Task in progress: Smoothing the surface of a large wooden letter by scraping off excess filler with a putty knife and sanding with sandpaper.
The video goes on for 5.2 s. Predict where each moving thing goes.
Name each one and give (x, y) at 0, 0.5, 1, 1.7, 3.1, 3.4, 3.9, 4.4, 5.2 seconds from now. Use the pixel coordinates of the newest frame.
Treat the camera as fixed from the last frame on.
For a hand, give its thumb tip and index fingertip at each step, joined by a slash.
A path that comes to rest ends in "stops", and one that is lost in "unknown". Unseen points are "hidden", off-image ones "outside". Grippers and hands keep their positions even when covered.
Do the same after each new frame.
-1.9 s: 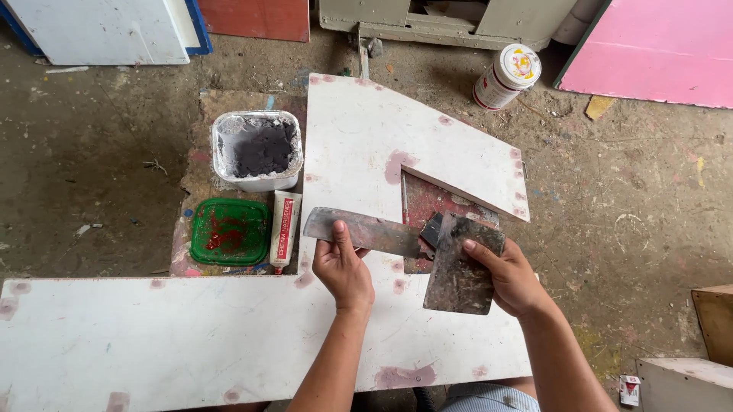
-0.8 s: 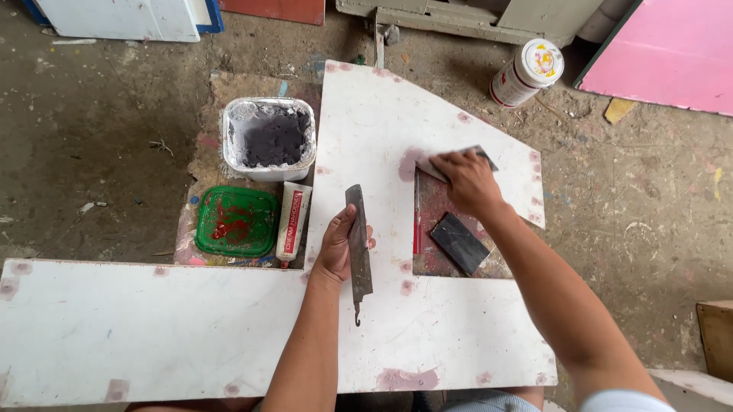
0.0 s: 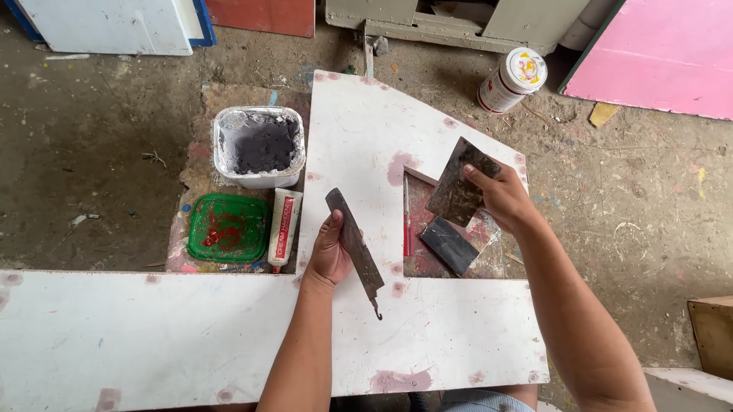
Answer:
long narrow metal putty blade with hooked tang: (355, 244) (354, 244) (354, 244) (351, 247) (352, 245) (355, 245) (352, 245) (440, 325) (425, 367)
wide rectangular metal scraper: (463, 183) (443, 176) (436, 166) (433, 213) (415, 176) (413, 170) (453, 188) (534, 266) outside
left hand: (341, 213)/(347, 217) (340, 213)/(346, 220) (342, 213)/(347, 220) (343, 213)/(345, 223) (344, 211)/(346, 220) (346, 211)/(350, 219) (346, 210)/(348, 220) (438, 269)/(442, 291) (389, 330)/(392, 369)
right hand: (468, 170)/(460, 165) (450, 180)/(433, 163) (437, 167)/(417, 148) (430, 207)/(404, 200) (415, 177)/(420, 153) (415, 168)/(420, 145) (454, 190)/(463, 159) (554, 232)/(524, 239) (525, 391)/(504, 398)

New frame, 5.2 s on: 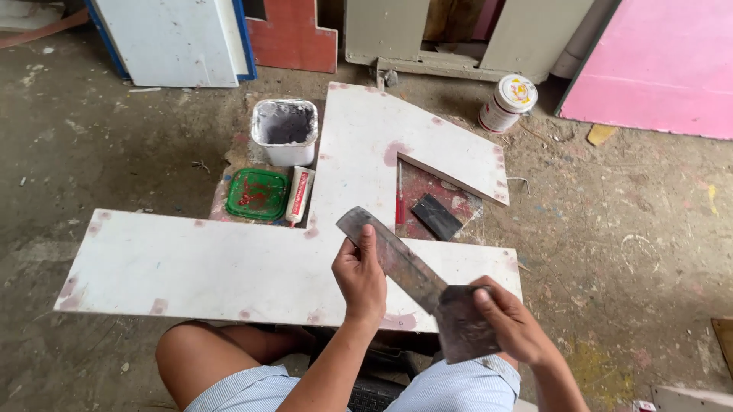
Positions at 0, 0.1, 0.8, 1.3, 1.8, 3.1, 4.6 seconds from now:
long narrow metal putty blade with hooked tang: (394, 260) (385, 248) (413, 295) (385, 280) (373, 250) (355, 203) (354, 200)
wide rectangular metal scraper: (468, 324) (494, 304) (471, 278) (466, 303) (507, 313) (574, 240) (521, 196)
left hand: (367, 230)/(370, 262) (356, 229)/(372, 236) (411, 279)/(420, 263) (353, 252)/(368, 261) (340, 240)/(347, 236) (354, 176)/(360, 186) (355, 175)/(362, 185)
right hand: (479, 294)/(465, 306) (523, 276)/(507, 274) (489, 273)/(492, 249) (466, 325)/(437, 303) (527, 304)/(514, 260) (571, 239)/(570, 217) (520, 196)/(499, 195)

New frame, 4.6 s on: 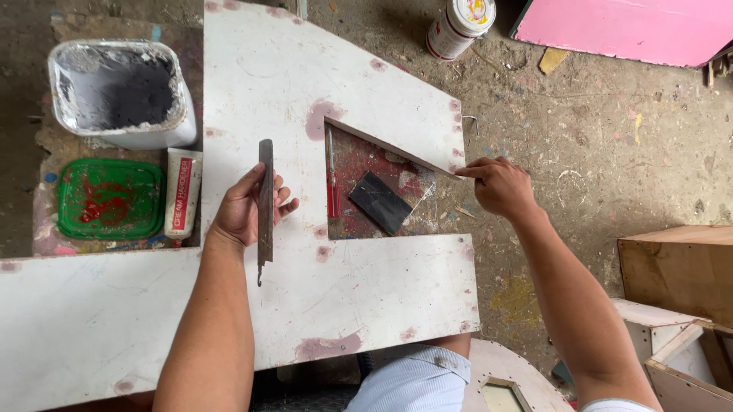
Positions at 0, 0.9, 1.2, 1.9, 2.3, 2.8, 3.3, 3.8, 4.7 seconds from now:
wide rectangular metal scraper: (481, 174) (486, 170) (496, 174) (499, 172) (489, 154) (481, 154) (489, 161) (487, 161) (492, 120)
right hand: (481, 176)/(455, 172) (482, 174)/(461, 167) (478, 185)/(458, 175) (482, 183)/(459, 177) (489, 159)/(468, 152) (475, 157)/(456, 150) (479, 167)/(459, 163) (474, 166)/(453, 161) (490, 126)/(476, 101)

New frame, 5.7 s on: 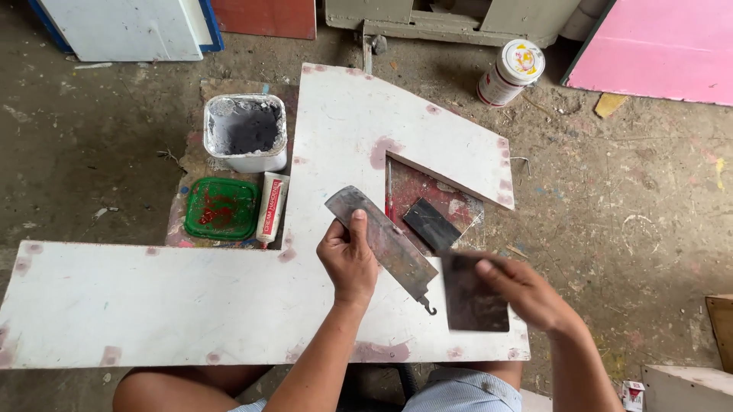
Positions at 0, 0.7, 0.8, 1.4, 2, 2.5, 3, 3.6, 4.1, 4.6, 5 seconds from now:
long narrow metal putty blade with hooked tang: (381, 241) (400, 243) (371, 221) (325, 208) stops
wide rectangular metal scraper: (475, 292) (482, 262) (537, 246) (537, 160) (542, 163) (534, 161) (542, 163) (534, 156) (543, 157) (547, 154) (535, 147)
left hand: (358, 217)/(367, 239) (401, 212)/(394, 236) (363, 185)/(362, 205) (329, 174)/(323, 192) stops
right hand: (479, 266)/(454, 257) (509, 238)/(514, 216) (573, 229)/(584, 212) (534, 160)/(522, 155) (521, 167)/(509, 163) (531, 165)/(513, 162) (530, 165)/(514, 166) (520, 162)/(507, 153) (543, 163)/(524, 154) (534, 165)/(512, 159) (541, 152)/(517, 143)

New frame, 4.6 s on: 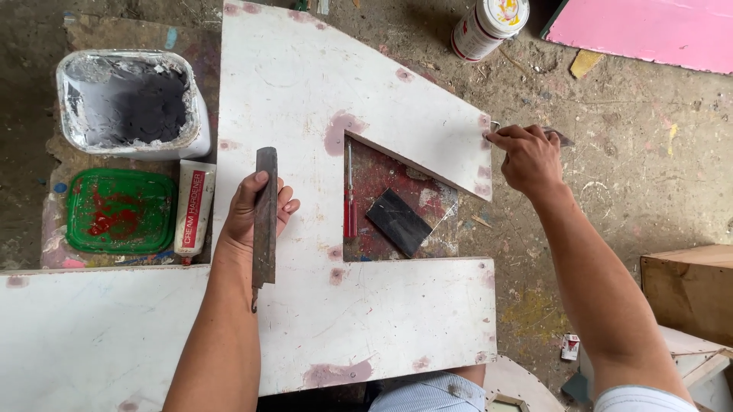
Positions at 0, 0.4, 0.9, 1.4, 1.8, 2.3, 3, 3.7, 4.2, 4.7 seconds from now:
wide rectangular metal scraper: (530, 137) (519, 130) (510, 122) (501, 127) (508, 132) (510, 127) (510, 122) (531, 122) (518, 125) (533, 122)
right hand: (514, 150)/(490, 140) (525, 137)/(498, 124) (512, 127)/(489, 115) (493, 134)/(481, 120) (504, 136)/(487, 128) (497, 133)/(478, 122) (500, 126)/(484, 114) (521, 130)/(501, 117) (502, 131)/(481, 120) (530, 126)/(508, 109)

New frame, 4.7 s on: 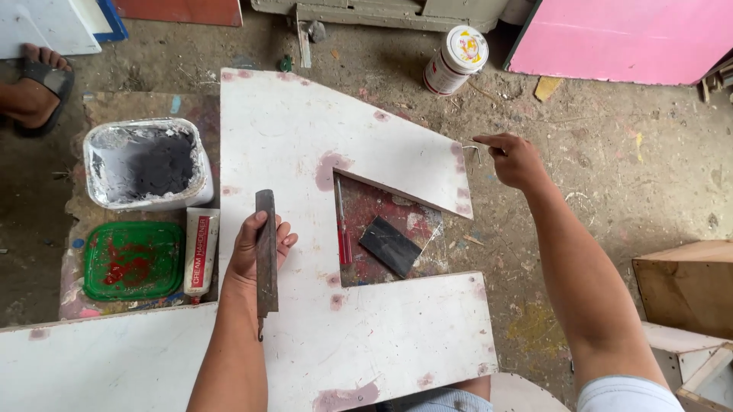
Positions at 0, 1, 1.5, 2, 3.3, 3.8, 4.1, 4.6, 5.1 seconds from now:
long narrow metal putty blade with hooked tang: (267, 252) (266, 252) (265, 251) (264, 250) hidden hidden hidden outside outside
wide rectangular metal scraper: (498, 147) (488, 144) (491, 148) (480, 140) (574, 393) (488, 391) (485, 398) (468, 401) outside
right hand: (496, 150)/(475, 138) (477, 150)/(458, 145) (489, 151)/(468, 139) (478, 137)/(470, 116) (618, 394)/(575, 363) (522, 390)/(505, 371) (518, 395)/(504, 380) outside/(494, 359) outside

